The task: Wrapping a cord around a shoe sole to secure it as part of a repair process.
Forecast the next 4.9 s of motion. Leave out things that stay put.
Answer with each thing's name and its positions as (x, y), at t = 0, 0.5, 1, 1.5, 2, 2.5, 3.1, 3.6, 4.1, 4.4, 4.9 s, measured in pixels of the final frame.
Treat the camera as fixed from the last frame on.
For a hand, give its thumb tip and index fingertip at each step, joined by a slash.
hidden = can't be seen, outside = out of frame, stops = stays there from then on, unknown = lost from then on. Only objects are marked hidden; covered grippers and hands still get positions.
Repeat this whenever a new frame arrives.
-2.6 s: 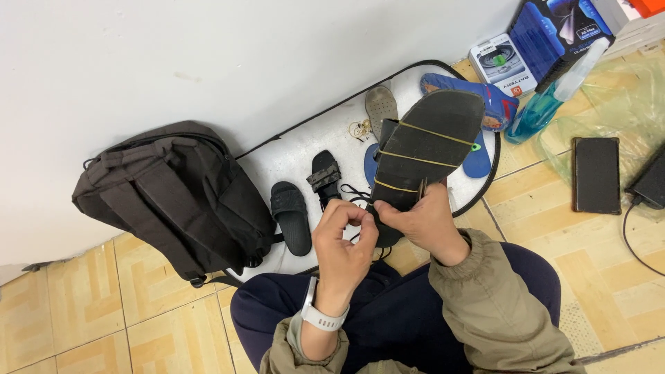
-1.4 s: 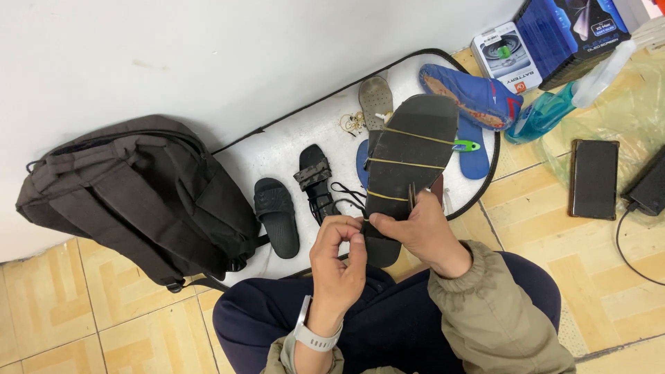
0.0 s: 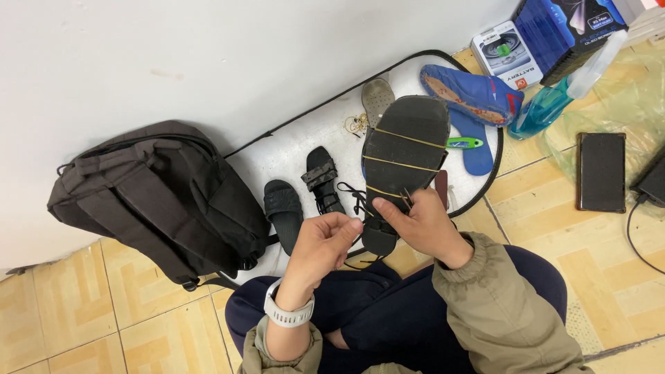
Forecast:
black sandal with yellow rubber bands: (401, 171) (414, 159) (406, 163) (411, 157) (412, 167) (419, 157) (433, 147) (404, 177) (402, 180) (393, 184) (429, 146)
black cord: (359, 209) (366, 237) (357, 270) (358, 277) (361, 233) (368, 249) (386, 251) (369, 220) (366, 221) (363, 220) (344, 260)
small metal snips: (407, 198) (418, 181) (414, 187) (418, 178) (419, 199) (424, 187) (437, 175) (410, 214) (406, 217) (400, 217) (428, 174)
left hand: (356, 222)/(359, 233) (349, 243)/(362, 256) (344, 311)/(361, 309) (336, 362)/(348, 357) (367, 234)/(361, 229) (359, 270)/(360, 270) (290, 300)/(295, 290) (371, 231)/(370, 231) (363, 237)/(367, 237) (359, 238)/(364, 238) (321, 313)/(320, 313)
right hand: (379, 201)/(375, 193) (389, 190)/(391, 189) (385, 198)/(386, 195) (391, 189)/(392, 186) (385, 204)/(382, 202) (394, 193)/(394, 189) (406, 183)/(405, 178) (381, 215)/(380, 204) (380, 219)/(376, 200) (374, 217)/(372, 208) (403, 178)/(408, 178)

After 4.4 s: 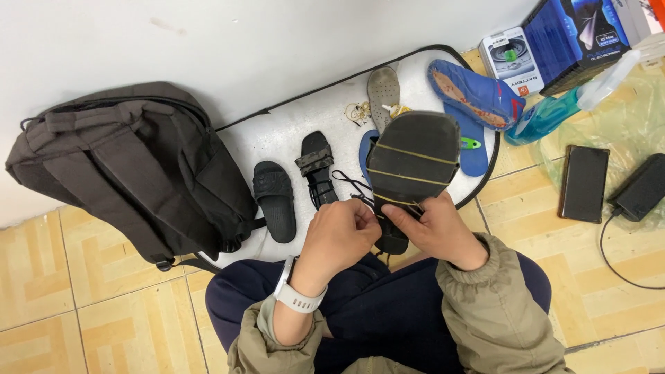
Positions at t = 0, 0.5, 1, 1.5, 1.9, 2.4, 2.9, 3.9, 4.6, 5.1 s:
black sandal with yellow rubber bands: (412, 175) (446, 139) (457, 132) (414, 175) (412, 176) (395, 186) (359, 184) (353, 175) (346, 189) (366, 179)
black cord: (374, 211) (363, 252) (323, 276) (364, 242) (361, 242) (284, 251) (280, 250) (327, 246) (266, 243) (266, 243)
small metal snips: (416, 210) (442, 167) (454, 152) (420, 203) (428, 199) (417, 205) (450, 183) hidden hidden hidden
left hand: (370, 229)/(373, 230) (336, 308)/(335, 309) (217, 357)/outside (373, 267)/(361, 238) (349, 249)/(348, 256) (382, 238)/(373, 233) (357, 221)/(353, 236) (327, 233)/(332, 231) (352, 249)/(341, 261) (338, 252)/(340, 250)
right hand: (389, 208)/(386, 199) (416, 169)/(419, 170) (430, 160)/(431, 163) (391, 212)/(395, 216) (402, 209)/(404, 221) (395, 205)/(402, 238) (418, 190)/(402, 187) (366, 228)/(362, 232) (373, 242)/(359, 236) (377, 240)/(362, 224)

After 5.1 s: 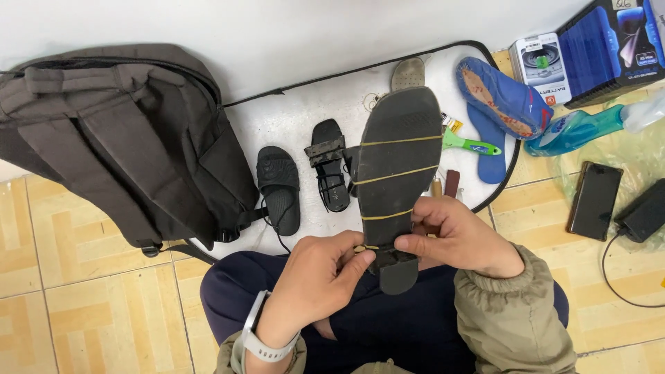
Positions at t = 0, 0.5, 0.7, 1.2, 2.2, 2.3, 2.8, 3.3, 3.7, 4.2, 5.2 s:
black sandal with yellow rubber bands: (397, 182) (398, 184) (388, 186) (372, 192) (404, 182) (404, 184) (401, 182) (395, 178) (402, 173) (409, 165) (476, 171)
black cord: (285, 244) (284, 248) (360, 250) (372, 225) (378, 228) (376, 228) (384, 223) (391, 242) (397, 241) (390, 223) (402, 227)
left hand: (364, 260)/(365, 257) (368, 265)/(374, 276) (366, 260)/(367, 267) (374, 219)/(380, 212) (384, 252)/(392, 247) (387, 254)/(394, 249) (387, 240)/(377, 236) (390, 273)/(382, 249) (394, 258)/(385, 247) (378, 227)/(387, 238) (395, 245)/(401, 243)
right hand: (404, 248)/(388, 230) (404, 249)/(403, 240) (401, 248)/(415, 245) (396, 259)/(401, 250) (395, 237)/(387, 218) (395, 236)/(387, 217) (390, 226)/(380, 214) (392, 226)/(380, 214) (395, 218)/(383, 205) (396, 207)/(386, 189) (433, 225)/(427, 197)

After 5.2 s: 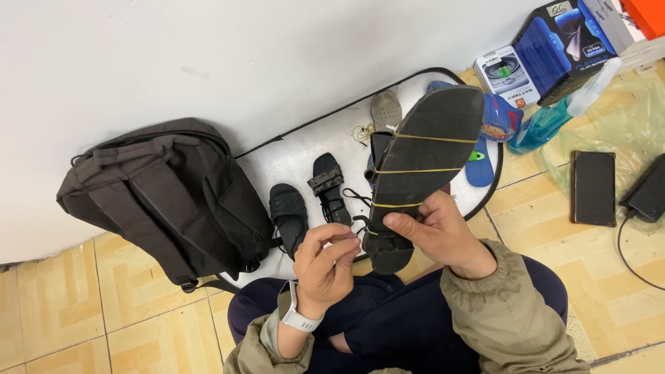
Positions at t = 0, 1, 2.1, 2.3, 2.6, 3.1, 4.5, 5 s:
black sandal with yellow rubber bands: (419, 173) (392, 176) (420, 180) (408, 180) (401, 172) (409, 161) (407, 162) (420, 158)
black cord: (359, 226) (356, 224) (366, 202) (365, 200) (363, 199) (366, 199) (369, 204) (372, 216)
left hand: (356, 243)/(359, 240) (361, 245)/(368, 234) (373, 217)/(377, 218) (370, 212)/(375, 213) (369, 215)/(370, 208) (368, 210)/(372, 215) (369, 217)/(375, 221) (384, 236)/(377, 212)
right hand: (391, 224)/(384, 201) (378, 222)/(368, 212) (394, 209)/(388, 190) (387, 207)/(384, 188) (382, 202)/(386, 188) (384, 197)/(390, 195) (393, 200)/(397, 208) (389, 191)/(405, 215)

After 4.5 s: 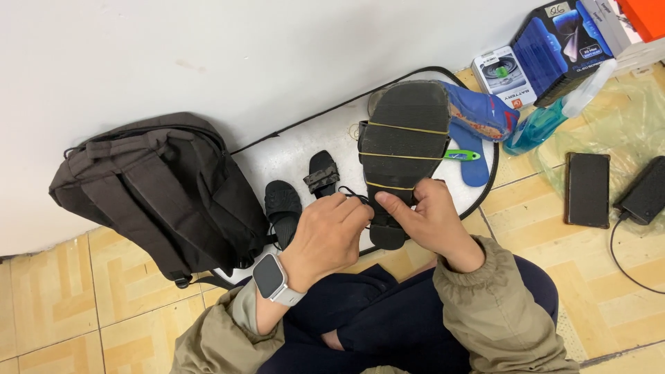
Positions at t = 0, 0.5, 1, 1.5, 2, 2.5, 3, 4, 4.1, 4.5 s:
black sandal with yellow rubber bands: (402, 159) (414, 155) (400, 165) (408, 156) (408, 157) (438, 140) (432, 147) (448, 130) (446, 131) (457, 128)
black cord: (363, 201) (365, 213) (365, 215) (372, 211) (373, 223) (382, 228) (394, 257) (377, 255) (368, 256) (374, 270)
left hand: (362, 213)/(368, 218) (377, 233)/(371, 208) (366, 217)/(369, 225) (363, 209)/(367, 218) (381, 239)/(372, 237) (389, 257)/(385, 248) (387, 296)/(390, 280) (370, 361)/(366, 331) (355, 344)/(349, 318) (339, 353)/(335, 358)
right hand: (387, 197)/(391, 205) (383, 188)/(398, 212) (388, 203)/(382, 183) (388, 192)/(392, 205) (396, 195)/(392, 198) (409, 185)/(409, 184) (406, 191)/(408, 191) (421, 170)/(423, 166) (421, 172)/(424, 168) (429, 167)/(431, 158)

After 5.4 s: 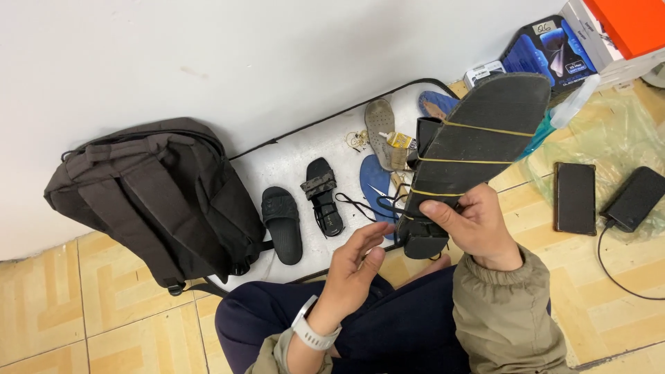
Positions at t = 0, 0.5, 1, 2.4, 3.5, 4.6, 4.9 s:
black sandal with yellow rubber bands: (465, 163) (466, 166) (453, 170) (517, 125) (423, 172) (392, 177) (392, 177)
black cord: (393, 216) (397, 258) (388, 247) (326, 259) (311, 246) (311, 246) (364, 250)
left hand: (381, 252)/(388, 229) (384, 249)/(397, 258) (377, 262)/(380, 261) (190, 338)/(198, 335) (383, 261)/(388, 245) (367, 260)/(375, 249) (364, 259)/(357, 222)
right hand: (428, 208)/(424, 202) (426, 214)/(420, 202) (419, 216)/(413, 202) (474, 161)/(481, 150) (406, 221)/(401, 206) (399, 212)/(384, 194) (405, 210)/(384, 194)

